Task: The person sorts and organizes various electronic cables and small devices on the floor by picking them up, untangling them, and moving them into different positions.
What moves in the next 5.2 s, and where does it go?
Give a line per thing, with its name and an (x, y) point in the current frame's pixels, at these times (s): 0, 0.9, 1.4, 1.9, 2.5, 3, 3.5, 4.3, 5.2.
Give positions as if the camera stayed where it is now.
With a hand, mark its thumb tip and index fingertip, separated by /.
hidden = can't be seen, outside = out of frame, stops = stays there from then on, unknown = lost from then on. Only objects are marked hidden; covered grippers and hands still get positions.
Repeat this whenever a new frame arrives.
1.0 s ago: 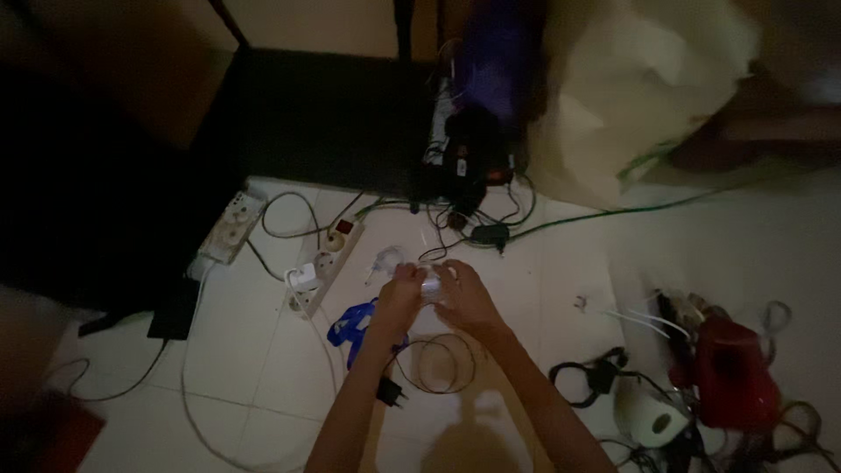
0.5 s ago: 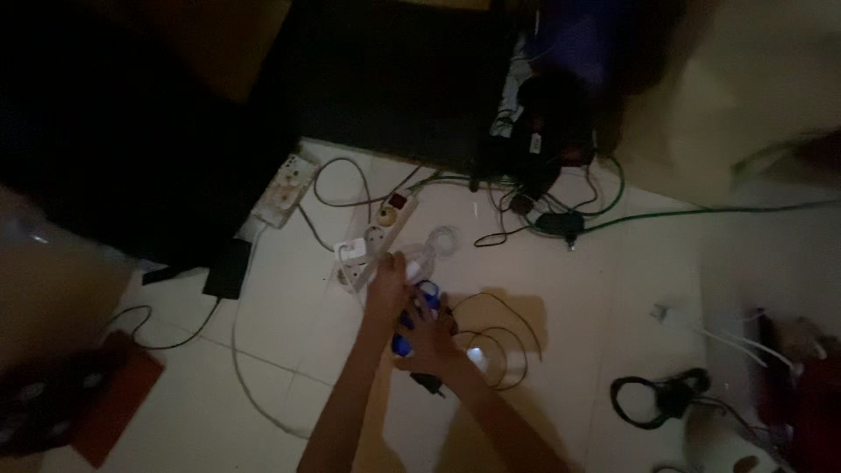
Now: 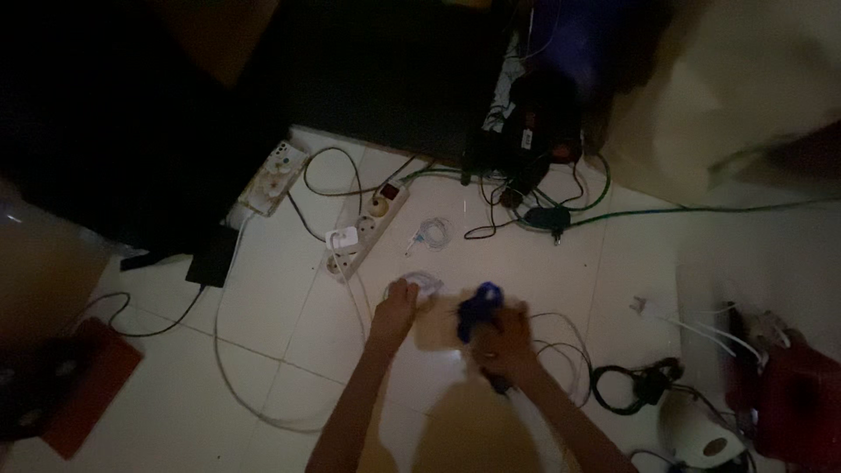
white charger with coiled cable: (418, 285) (412, 276) (409, 282) (416, 275) (418, 285) (418, 280) (427, 279) (437, 279) (437, 284)
blue lanyard: (480, 310) (537, 289) (543, 301) stops
black adapter with thin cable: (513, 377) (543, 368) stops
left hand: (414, 298)/(411, 289) (410, 297)/(415, 282) (410, 290)/(369, 267) (415, 283)/(395, 263) (417, 277)/(395, 268) (425, 285)/(381, 268) (419, 287)/(406, 278) (437, 286)/(432, 279) (440, 288)/(436, 278)
right hand: (474, 354)/(482, 321) (527, 319)/(548, 292) (564, 312)/(579, 294) (448, 275)/(448, 247) (478, 288)/(482, 287) (448, 305)/(448, 304) (446, 311)/(460, 289) (482, 301)/(472, 303) (584, 261)/(576, 264)

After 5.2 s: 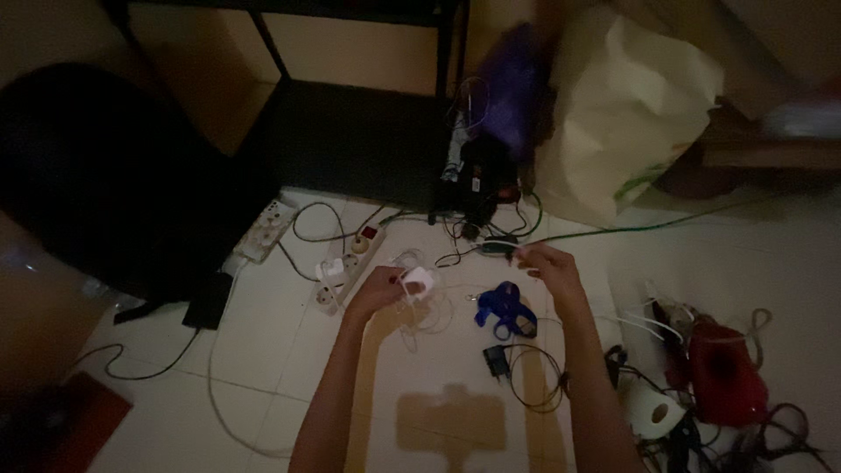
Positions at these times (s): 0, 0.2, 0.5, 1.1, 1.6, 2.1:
white charger with coiled cable: (418, 285) (407, 267) (399, 251) (434, 273) (443, 297) (438, 308)
left hand: (420, 289)/(416, 285) (413, 274)/(407, 263) (398, 244)/(391, 239) (447, 275)/(432, 260) (450, 290)/(444, 288) (456, 277)/(455, 295)
right hand: (525, 251)/(520, 257) (503, 290)/(501, 294) (482, 285)/(480, 292) (457, 289)/(474, 235) (460, 296)/(463, 294) (457, 286)/(456, 290)

